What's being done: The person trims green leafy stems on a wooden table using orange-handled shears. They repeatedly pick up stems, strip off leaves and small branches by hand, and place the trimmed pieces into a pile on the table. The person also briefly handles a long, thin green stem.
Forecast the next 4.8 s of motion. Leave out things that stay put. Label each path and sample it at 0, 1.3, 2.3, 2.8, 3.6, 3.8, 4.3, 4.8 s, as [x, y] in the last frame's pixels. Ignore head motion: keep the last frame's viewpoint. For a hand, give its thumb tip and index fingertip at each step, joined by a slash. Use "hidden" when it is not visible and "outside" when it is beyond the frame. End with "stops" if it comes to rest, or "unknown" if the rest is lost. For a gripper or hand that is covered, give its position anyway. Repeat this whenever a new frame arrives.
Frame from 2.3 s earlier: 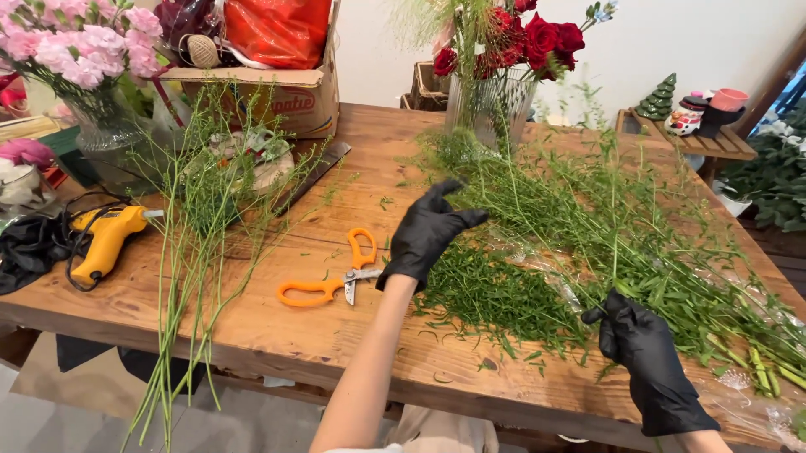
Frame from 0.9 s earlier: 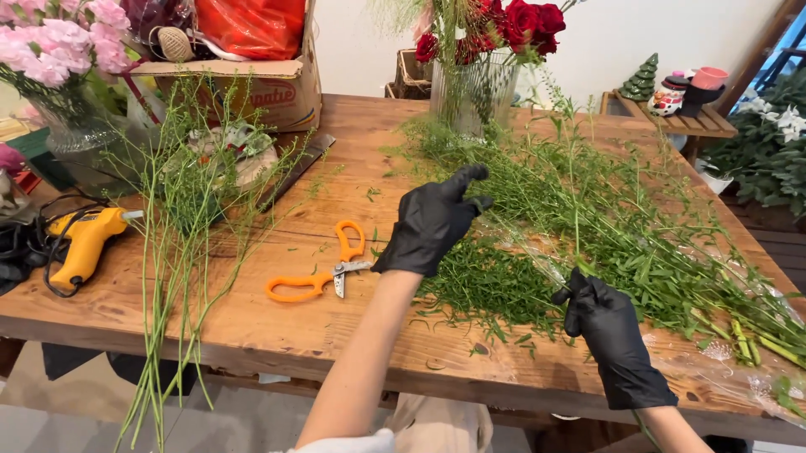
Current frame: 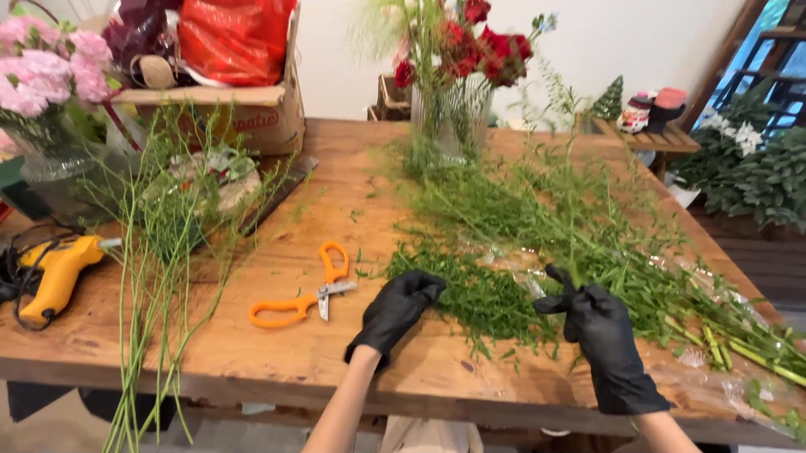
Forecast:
long branching green stem: [573, 258] [466, 285] [460, 268] [468, 274] [456, 277] [456, 279] [447, 285] [448, 285]
left hand: [437, 285]/[444, 286] [403, 207]/[406, 181] [382, 182]/[388, 180] [385, 183]/[395, 177] [409, 188]/[410, 189] [412, 196]/[411, 199] [376, 183]/[389, 181] [364, 187]/[390, 177]
right hand: [569, 291]/[565, 312] [468, 249]/[461, 234] [440, 263]/[447, 267] [463, 237]/[460, 237] [478, 220]/[474, 208] [480, 227]/[472, 217] [476, 216]/[460, 213] [465, 213]/[456, 205]

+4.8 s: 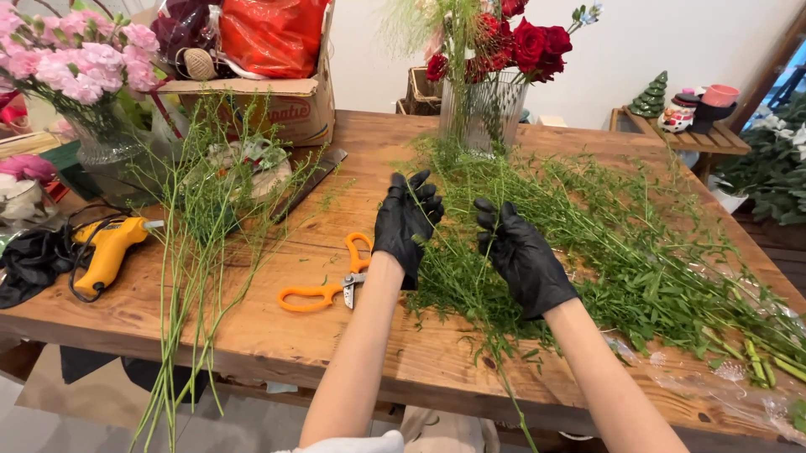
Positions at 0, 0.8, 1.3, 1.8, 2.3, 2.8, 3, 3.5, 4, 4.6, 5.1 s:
long branching green stem: [480, 283] [472, 288] [460, 266] [494, 262] [480, 273] [479, 264] [474, 265] [478, 262] [483, 251] [481, 237] [481, 244]
left hand: [400, 182]/[425, 173] [478, 186]/[488, 187] [433, 160]/[435, 159] [427, 190]/[421, 182] [489, 194]/[485, 191] [470, 186]/[466, 186] [469, 183]/[464, 177] [485, 208]/[475, 190] [427, 190]/[430, 185] [475, 166]/[457, 130] [443, 133]/[442, 140]
right hand: [501, 212]/[493, 204] [462, 222]/[458, 235] [481, 271]/[478, 255] [484, 273]/[497, 242] [477, 227]/[497, 198] [472, 255]/[500, 247] [471, 265]/[491, 249] [473, 269]/[484, 258] [485, 272]/[492, 264] [491, 275]/[494, 260] [488, 311]/[512, 265]

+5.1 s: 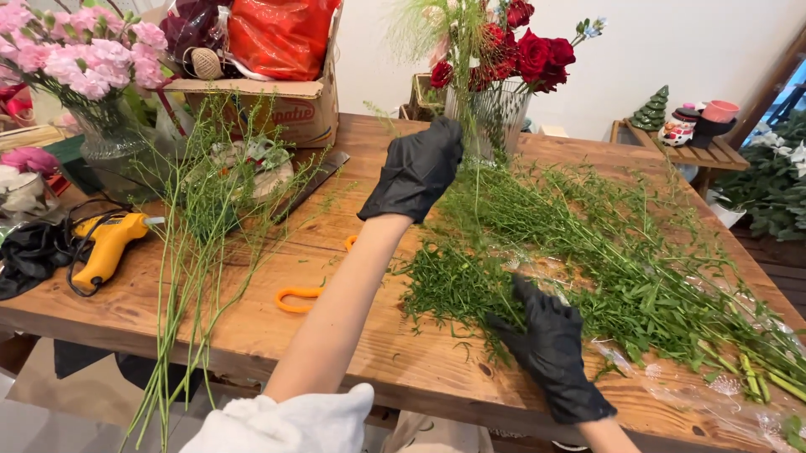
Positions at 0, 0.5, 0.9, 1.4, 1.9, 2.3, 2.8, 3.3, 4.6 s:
long branching green stem: [485, 252] [534, 258] [525, 263] [570, 255] [557, 258] [543, 265] [542, 260] [546, 258] [582, 269]
left hand: [450, 140]/[449, 147] [415, 139]/[430, 158] [509, 218]/[512, 229] [413, 219]/[410, 204] [481, 198]/[497, 183] [487, 225]/[489, 229] [523, 261]/[532, 253] [502, 242]/[520, 239] [499, 226]/[498, 228]
right hand: [489, 319]/[514, 274] [557, 310]/[549, 295] [551, 324]/[544, 302] [590, 322]/[571, 312] [589, 332]/[559, 338] [583, 333]/[553, 346] [571, 323]/[542, 339] [580, 321]/[552, 341] [595, 327]/[575, 350]

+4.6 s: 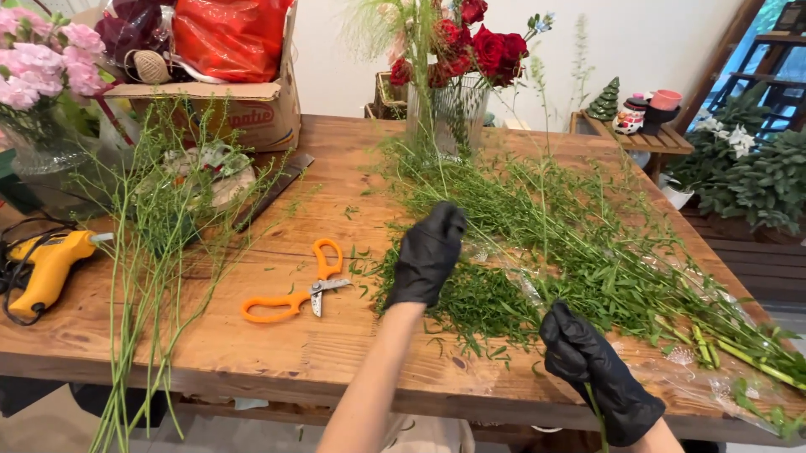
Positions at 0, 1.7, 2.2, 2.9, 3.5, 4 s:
long branching green stem: [545, 258] [612, 263] [607, 269] [600, 278] [615, 276] [622, 273]
left hand: [464, 221]/[464, 223] [401, 193]/[396, 190] [414, 193]/[409, 180] [403, 168]/[406, 148] [439, 189]/[450, 194] [462, 257]/[473, 248]
right hand: [560, 313]/[543, 336] [605, 367]/[572, 379] unknown

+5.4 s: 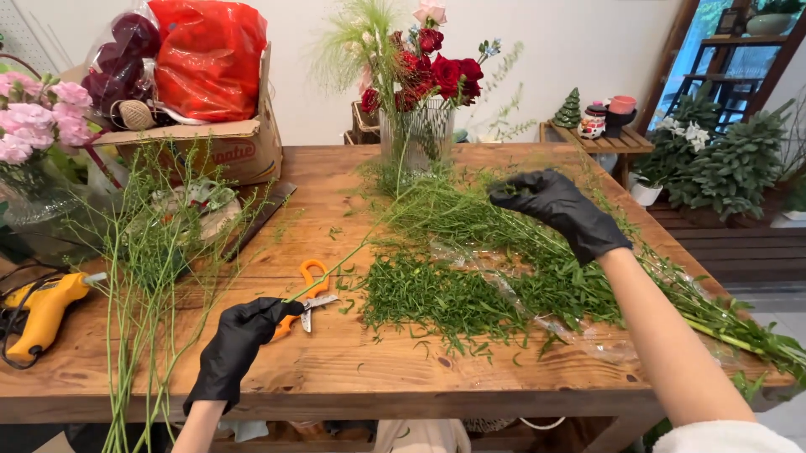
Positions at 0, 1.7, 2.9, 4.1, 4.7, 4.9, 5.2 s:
long branching green stem: [384, 226] [373, 252] [146, 301] hidden hidden hidden hidden
leafy green sprig: hidden hidden hidden [545, 231] [565, 172] [537, 174] [531, 181]
orange-handled shears: [300, 306] [300, 306] [300, 306] [300, 305] [291, 297] [278, 309] [278, 309]
left hand: [283, 307]/[297, 304] [259, 323]/[270, 327] [126, 359]/[122, 364] [324, 319]/[315, 292] [317, 302]/[301, 274] [457, 272]/[464, 251] [528, 228]/[532, 200]
right hand: [496, 196]/[489, 188] [489, 192]/[479, 190] [614, 257]/[604, 249] [545, 232]/[558, 255] [605, 194]/[605, 195] [571, 205]/[573, 204] [566, 206]/[571, 206]

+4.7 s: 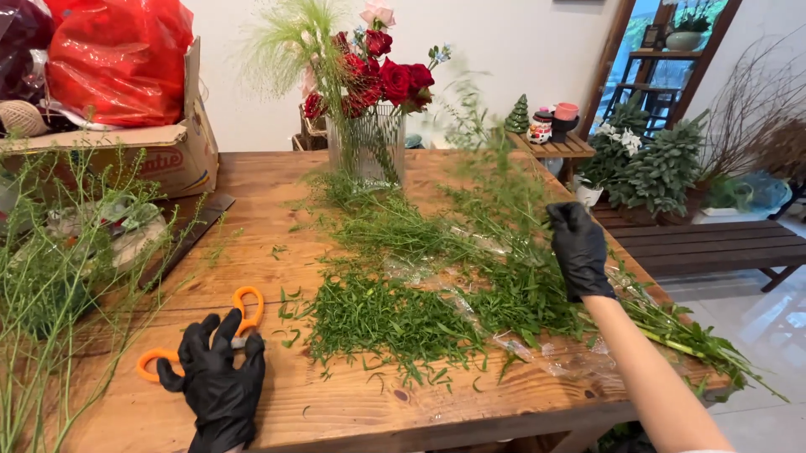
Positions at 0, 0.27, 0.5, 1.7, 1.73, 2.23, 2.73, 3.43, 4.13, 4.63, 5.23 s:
leafy green sprig: [516, 189] [489, 192] [484, 203] [347, 257] [348, 256] [212, 245] [380, 307] [360, 297] [358, 300] [347, 321] [305, 303]
orange-handled shears: [224, 340] [208, 355] stops
left hand: [256, 341]/[236, 311] [412, 300]/[417, 277] [482, 250]/[486, 221] [336, 245]/[363, 252] [337, 250]/[362, 253] [215, 232]/[256, 214] [399, 321]/[415, 327] [358, 264]/[363, 265] [312, 242]/[323, 240] [304, 295]/[308, 254] [303, 272]/[312, 255]
right hand: [555, 211]/[555, 212] [523, 224]/[525, 223] [519, 228]/[524, 227] [399, 293]/[396, 281] [401, 294]/[395, 281] [472, 273]/[464, 250] [412, 231]/[382, 240] [364, 273]/[365, 285] [395, 325]/[385, 318] [399, 357]/[387, 335] [298, 297]/[296, 296]

